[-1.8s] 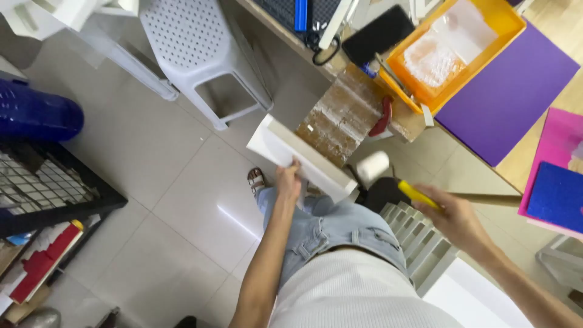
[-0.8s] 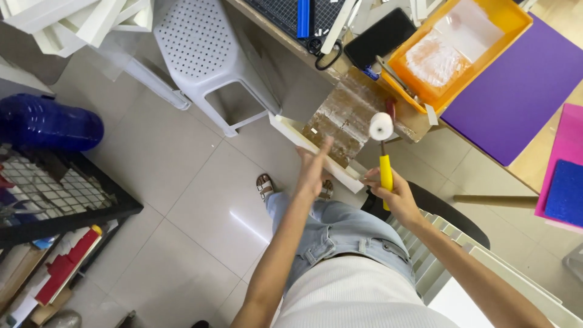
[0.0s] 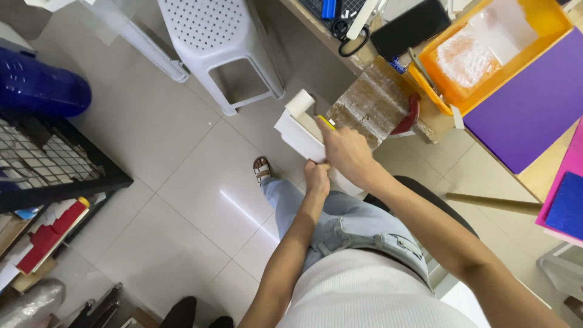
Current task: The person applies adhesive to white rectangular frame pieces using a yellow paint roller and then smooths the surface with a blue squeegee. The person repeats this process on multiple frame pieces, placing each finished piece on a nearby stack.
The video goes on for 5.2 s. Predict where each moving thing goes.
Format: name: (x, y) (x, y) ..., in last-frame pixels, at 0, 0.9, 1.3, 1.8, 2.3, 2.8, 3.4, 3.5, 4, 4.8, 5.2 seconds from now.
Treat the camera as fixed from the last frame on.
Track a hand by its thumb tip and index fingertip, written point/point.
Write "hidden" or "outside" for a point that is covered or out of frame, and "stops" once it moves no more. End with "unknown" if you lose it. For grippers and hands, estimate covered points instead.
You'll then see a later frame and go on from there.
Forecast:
white paper-covered box frame: (314, 149) (311, 145) (319, 147) (319, 148) (319, 146) (319, 156) (351, 148) (352, 148) (353, 160) (338, 150) (338, 148)
yellow-handled paint roller: (322, 120) (328, 130) (390, 191) (391, 189) (375, 171) (451, 85) stops
blue squeegee: (331, 8) (331, 8) (331, 8) (331, 8) (331, 8) (331, 8) outside outside (355, 189) (333, 172) (324, 173)
left hand: (333, 159)/(325, 151) (332, 154)/(328, 153) (330, 154)/(326, 152) (328, 152)/(323, 148) (328, 153)/(323, 148) (329, 164)/(322, 161) (334, 140)/(332, 135) (334, 132)/(333, 125) (330, 149)/(333, 142) (339, 143)/(339, 130) (325, 191)/(342, 196)
right hand: (328, 138)/(316, 121) (330, 143)/(321, 131) (400, 213)/(388, 193) (403, 210)/(391, 190) (384, 192)/(372, 171) (442, 98)/(459, 83) outside outside (350, 172)/(353, 177) (330, 145)/(327, 156) (327, 142)/(324, 155)

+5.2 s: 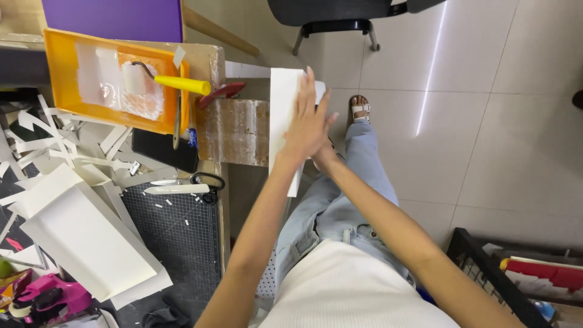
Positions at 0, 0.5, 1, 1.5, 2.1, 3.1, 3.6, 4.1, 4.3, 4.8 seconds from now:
white paper-covered box frame: (287, 130) (298, 134) (298, 130) (295, 133) (286, 131) (285, 100) (280, 101) (284, 100) (278, 101) (275, 121)
blue squeegee: (320, 123) (328, 134) (295, 204) (309, 54) (298, 84) (288, 130) (284, 135) (285, 167) (285, 157) (285, 105)
left hand: (336, 114)/(328, 90) (303, 130)/(298, 104) (292, 135)/(292, 110) (288, 137)/(287, 112) (281, 135)/(280, 111) (299, 167)/(275, 146) (302, 167)/(263, 146) (300, 163)/(261, 149) (300, 166)/(259, 149) (292, 158)/(251, 161)
right hand: (291, 142)/(305, 131) (329, 132)/(330, 129) (298, 200)/(288, 195) (302, 59)/(311, 35) (304, 88)/(294, 74) (292, 136)/(283, 123) (288, 140)/(279, 132) (285, 172)/(274, 167) (285, 165)/(278, 148) (288, 94)/(274, 109)

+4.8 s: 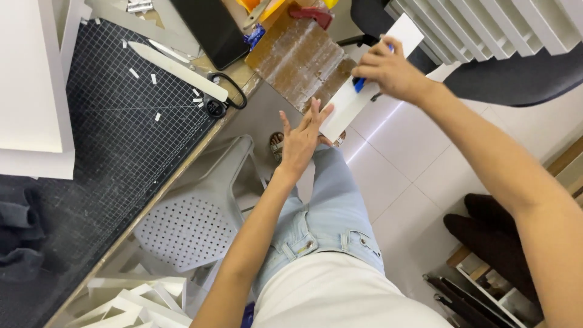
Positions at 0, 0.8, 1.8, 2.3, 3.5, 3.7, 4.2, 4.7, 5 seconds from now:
white paper-covered box frame: (364, 87) (368, 82) (367, 79) (369, 83) stops
blue squeegee: (361, 82) (393, 69) (336, 139) (336, 143) (334, 133) (370, 86) (344, 103) (340, 131) (365, 87)
left hand: (335, 131)/(319, 104) (335, 145)/(330, 107) (334, 144)/(328, 107) (333, 142)/(332, 108) (334, 145)/(329, 108) (333, 146)/(323, 105) (334, 143)/(314, 101) stops
right hand: (374, 75)/(354, 77) (396, 73)/(407, 51) (340, 140)/(330, 133) (342, 140)/(329, 135) (336, 138)/(334, 119) (375, 94)/(379, 72) (352, 117)/(349, 92) (341, 138)/(340, 120) (372, 97)/(371, 73)

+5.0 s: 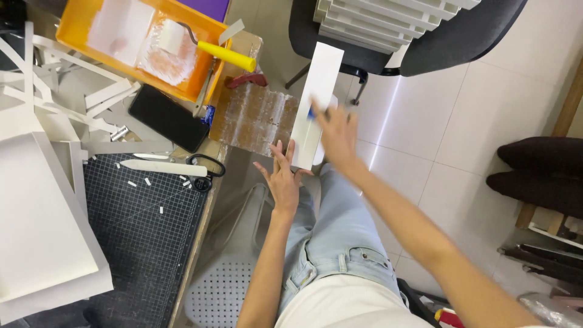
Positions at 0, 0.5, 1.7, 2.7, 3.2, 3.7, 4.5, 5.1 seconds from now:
white paper-covered box frame: (316, 105) (319, 103) (304, 157) (302, 159) (302, 157) (301, 159) (300, 160) (313, 159)
blue squeegee: (312, 113) (302, 166) (304, 165) (317, 98) (307, 127) (310, 117) (306, 135) (299, 141)
left hand: (313, 169)/(276, 144) (299, 168)/(282, 128) (319, 104)/(326, 106) (309, 100)/(320, 104) (316, 100)/(328, 105) (314, 102)/(327, 107) (313, 103)/(326, 108) (289, 134)/(288, 128)
right hand: (324, 117)/(310, 100) (306, 173)/(298, 154) (316, 174)/(304, 159) (334, 104)/(319, 90) (317, 134)/(307, 123) (324, 123)/(310, 110) (322, 141)/(306, 127) (325, 154)/(334, 133)

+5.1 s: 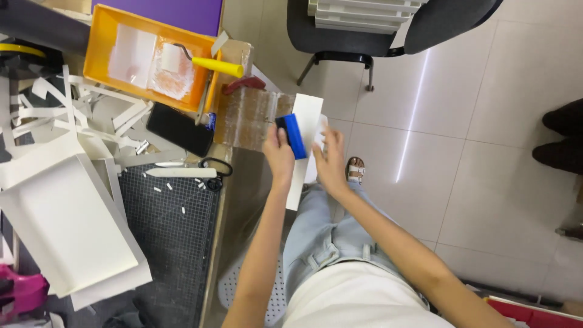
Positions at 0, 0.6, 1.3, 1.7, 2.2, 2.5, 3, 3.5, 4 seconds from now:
white paper-covered box frame: (304, 152) (314, 146) (307, 151) (305, 150) (308, 152) (303, 151) (301, 147) (301, 135) (304, 111)
blue squeegee: (291, 136) (302, 95) (291, 142) (294, 152) (299, 97) (291, 133) (284, 179) (293, 125) (289, 138)
left hand: (280, 131)/(281, 125) (303, 102)/(296, 79) (295, 149)/(282, 130) (297, 158)/(285, 137) (301, 105)/(289, 82) (293, 141)/(283, 120) (285, 183)/(264, 166) (310, 176)/(288, 176) (311, 156)/(284, 158)
right hand: (315, 145)/(322, 124) (308, 155)/(317, 126) (306, 154)/(319, 125) (305, 155)/(316, 125) (308, 154)/(322, 123) (306, 155)/(318, 127) (292, 164)/(288, 145) (295, 131)/(276, 122) (293, 143)/(278, 140)

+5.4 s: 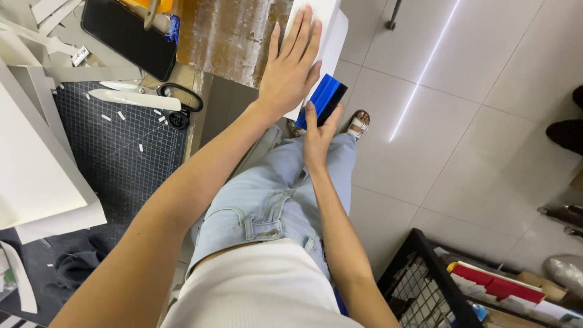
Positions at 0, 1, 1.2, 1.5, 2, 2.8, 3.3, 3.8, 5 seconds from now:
white paper-covered box frame: (314, 41) (311, 35) (311, 33) (315, 19) (313, 8) (316, 9) (317, 12) (311, 10) (299, 30)
blue squeegee: (322, 101) (328, 82) (333, 68) (349, 25) outside outside outside outside (323, 6)
left hand: (320, 57)/(320, 23) (324, 56)/(320, 22) (317, 54)/(316, 22) (317, 51)/(319, 19) (315, 56)/(319, 14) (313, 53)/(319, 18) (320, 51)/(318, 46) (315, 51)/(317, 31) (274, 119)/(232, 96)
right hand: (313, 103)/(323, 96) (316, 84)/(327, 79) (322, 70)/(336, 61) (336, 27)/(345, 29) outside outside outside outside (330, 17)/outside

